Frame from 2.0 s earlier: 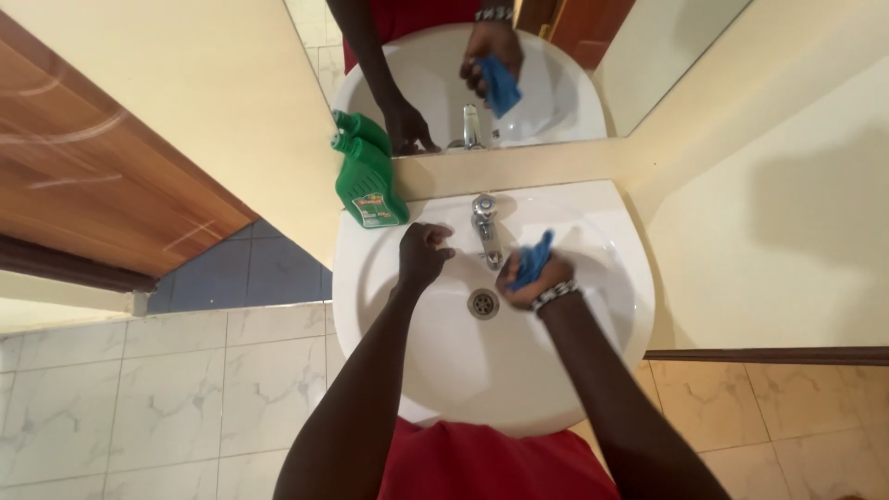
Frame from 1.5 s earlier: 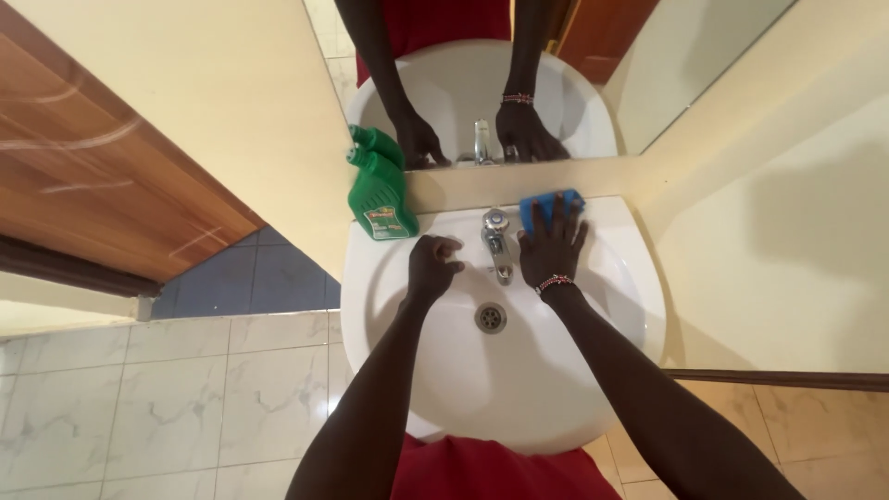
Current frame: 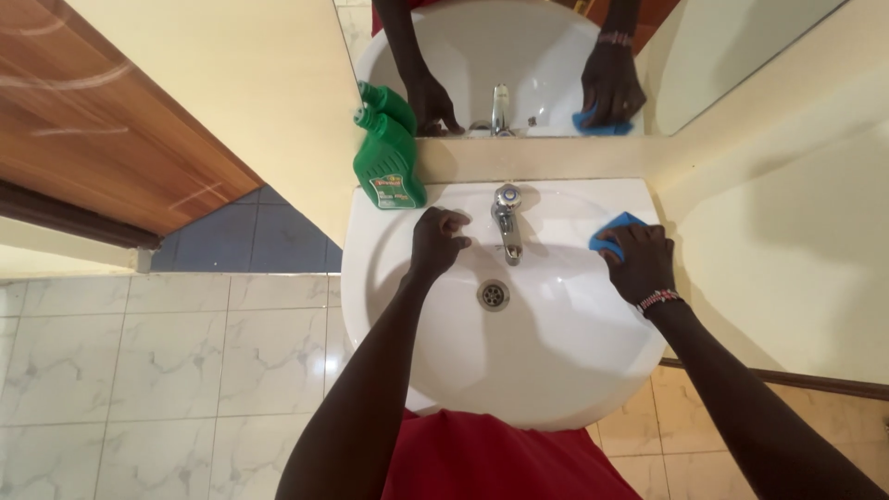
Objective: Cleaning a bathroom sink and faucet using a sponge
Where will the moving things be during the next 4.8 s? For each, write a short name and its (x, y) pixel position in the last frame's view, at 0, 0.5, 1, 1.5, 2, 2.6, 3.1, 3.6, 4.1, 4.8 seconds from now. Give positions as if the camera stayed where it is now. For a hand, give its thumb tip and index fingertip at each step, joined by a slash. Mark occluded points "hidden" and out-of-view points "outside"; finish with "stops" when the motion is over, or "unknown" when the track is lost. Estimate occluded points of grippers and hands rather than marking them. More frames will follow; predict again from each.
blue sponge cloth: (617, 233) (568, 388) (592, 343) (553, 410) (515, 366) (495, 346) (477, 385) (441, 386) (377, 312) (418, 336)
left hand: (469, 242)/(466, 223) (468, 243)/(465, 224) (471, 245)/(467, 225) (456, 250)/(463, 252) (502, 346)/(499, 327) (485, 342)/(490, 352) (462, 402)/(453, 388) (410, 428)/(418, 433) (331, 351)/(333, 347) (415, 359)/(417, 349)
right hand: (603, 253)/(606, 238) (569, 378)/(581, 373) (593, 366)/(567, 354) (550, 422)/(534, 407) (527, 340)/(523, 332) (487, 376)/(510, 320) (483, 354)/(477, 366) (427, 420)/(447, 377) (354, 324)/(392, 293) (414, 368)/(422, 326)

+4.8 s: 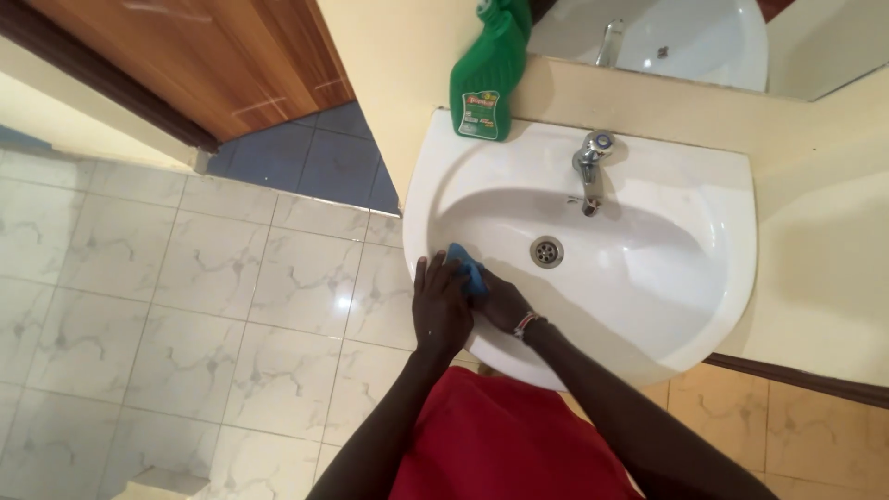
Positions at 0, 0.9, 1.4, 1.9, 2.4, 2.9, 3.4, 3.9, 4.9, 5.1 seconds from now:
blue sponge cloth: (465, 271) (531, 322) (443, 246) (429, 252) (420, 244) (430, 180) (448, 196) (441, 174) (491, 173) (525, 165)
left hand: (465, 289)/(467, 279) (461, 296)/(473, 291) (435, 273)/(440, 247) (433, 243)/(404, 211) (417, 244)/(403, 223) (437, 208)/(418, 172) (445, 193)/(443, 168) (444, 198)/(436, 161) (497, 215)/(489, 171) (530, 215)/(524, 163)
right hand: (457, 300)/(470, 263) (524, 329)/(519, 308) (438, 243)/(446, 240) (442, 206)/(418, 209) (426, 256)/(436, 229) (435, 209)/(446, 176) (456, 211)/(455, 170) (449, 215)/(453, 167) (505, 211)/(506, 162) (541, 214)/(547, 161)

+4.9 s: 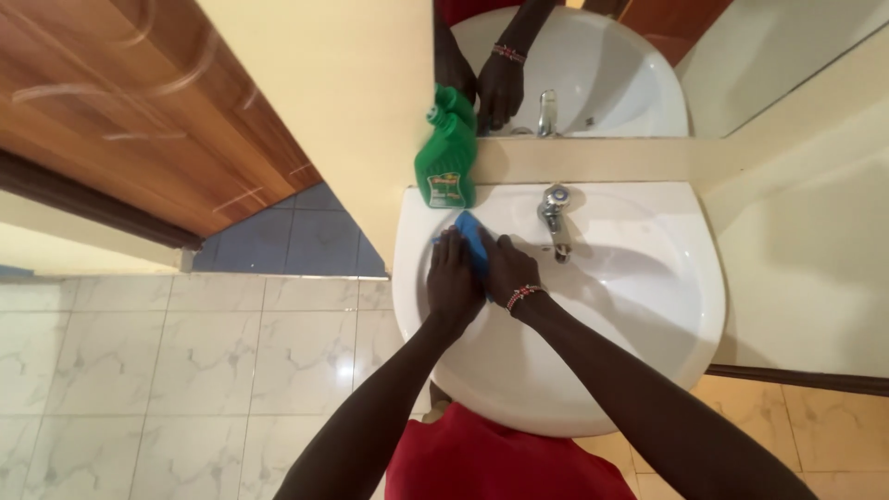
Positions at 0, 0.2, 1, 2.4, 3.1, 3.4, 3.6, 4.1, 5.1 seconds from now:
blue sponge cloth: (469, 239) (499, 226) (531, 224) (593, 212) (615, 219) (632, 228) (656, 244) (691, 240) (708, 315)
left hand: (482, 276)/(467, 238) (512, 270)/(497, 225) (527, 244)/(525, 217) (615, 266)/(595, 214) (628, 264)/(624, 219) (630, 259)/(633, 225) (658, 278)/(663, 247) (697, 293)/(703, 246) (712, 348)/(712, 310)
right hand: (489, 271)/(481, 226) (522, 268)/(517, 219) (528, 274)/(538, 222) (600, 236)/(589, 203) (639, 253)/(627, 213) (666, 255)/(649, 220) (689, 279)/(671, 242) (717, 283)/(711, 241) (717, 351)/(751, 317)

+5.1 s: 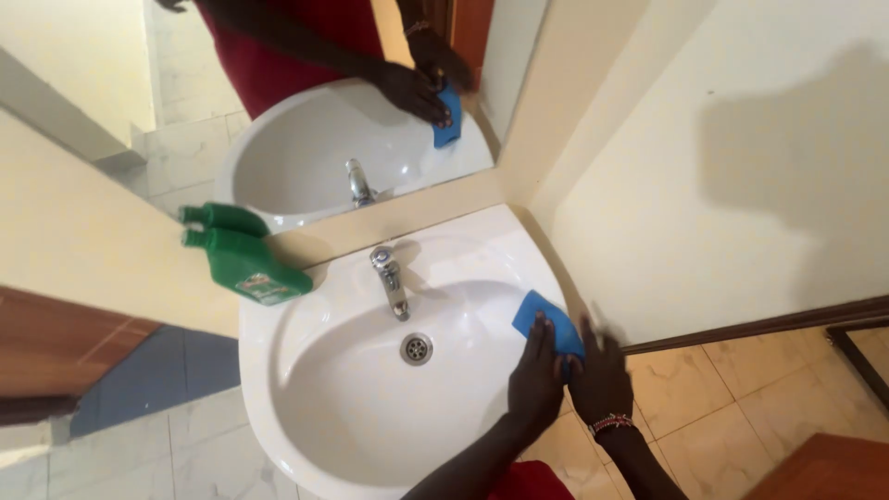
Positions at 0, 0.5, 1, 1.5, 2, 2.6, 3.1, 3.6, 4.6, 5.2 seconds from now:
blue sponge cloth: (550, 325) (526, 316) (516, 385) (464, 439) (347, 457) (381, 464) (458, 449) (474, 344) (312, 346) (314, 328)
left hand: (560, 357)/(547, 322) (558, 369)/(540, 325) (554, 419)/(532, 386) (487, 460)/(474, 428) (342, 484)/(348, 465) (394, 477)/(394, 456) (335, 405)/(340, 376) (274, 391)/(263, 349) (265, 381)/(260, 346) (269, 385)/(258, 351)
right hand: (570, 355)/(585, 314) (555, 340)/(531, 308) (545, 407)/(515, 379) (471, 467)/(465, 444) (354, 473)/(346, 445) (377, 497)/(380, 472) (441, 451)/(437, 428) (448, 398)/(473, 345) (363, 304)/(337, 328) (294, 365)/(298, 330)

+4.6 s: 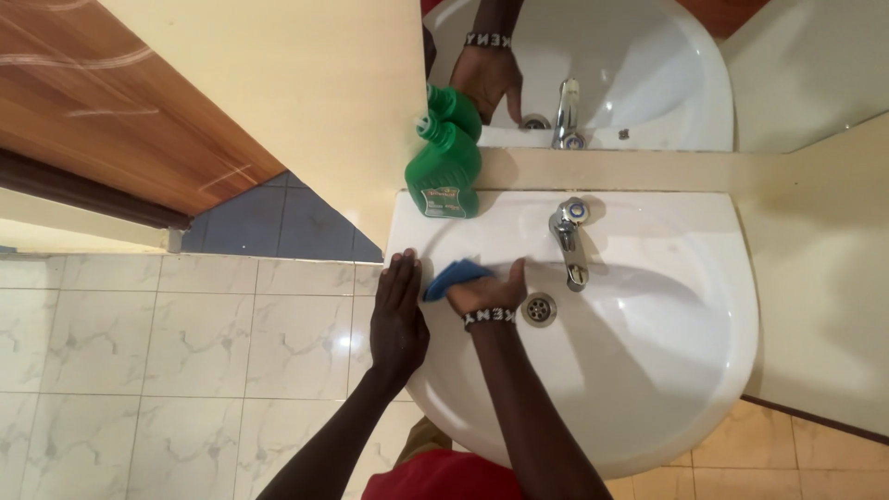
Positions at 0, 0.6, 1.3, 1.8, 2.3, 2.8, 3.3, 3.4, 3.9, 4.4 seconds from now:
blue sponge cloth: (456, 278) (467, 263) (497, 245) (519, 261) (602, 245) (653, 251) (712, 324) (703, 345) (521, 391) (443, 384)
right hand: (523, 254)/(487, 269) (435, 291)/(451, 258) (481, 257)/(508, 226) (506, 297)/(514, 258) (586, 256)/(599, 218) (637, 256)/(652, 218) (698, 353)/(708, 315) (680, 373)/(693, 340) (528, 406)/(523, 400) (452, 403)/(455, 404)

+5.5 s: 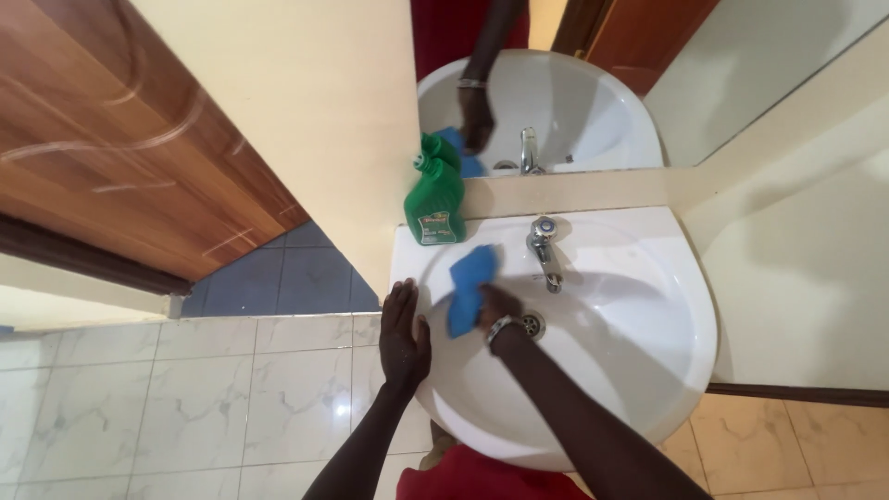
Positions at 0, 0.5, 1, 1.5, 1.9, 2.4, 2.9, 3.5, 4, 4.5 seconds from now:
blue sponge cloth: (469, 287) (462, 266) (428, 314) (538, 364) (590, 315) (508, 319) (552, 308) (476, 333) (470, 392) (501, 365)
right hand: (476, 301)/(477, 303) (471, 287)/(470, 275) (436, 354)/(423, 322) (559, 376)/(536, 373) (600, 342)/(592, 311) (517, 325)/(521, 315) (538, 300)/(549, 306) (487, 361)/(471, 332) (475, 399)/(459, 384) (506, 368)/(490, 348)

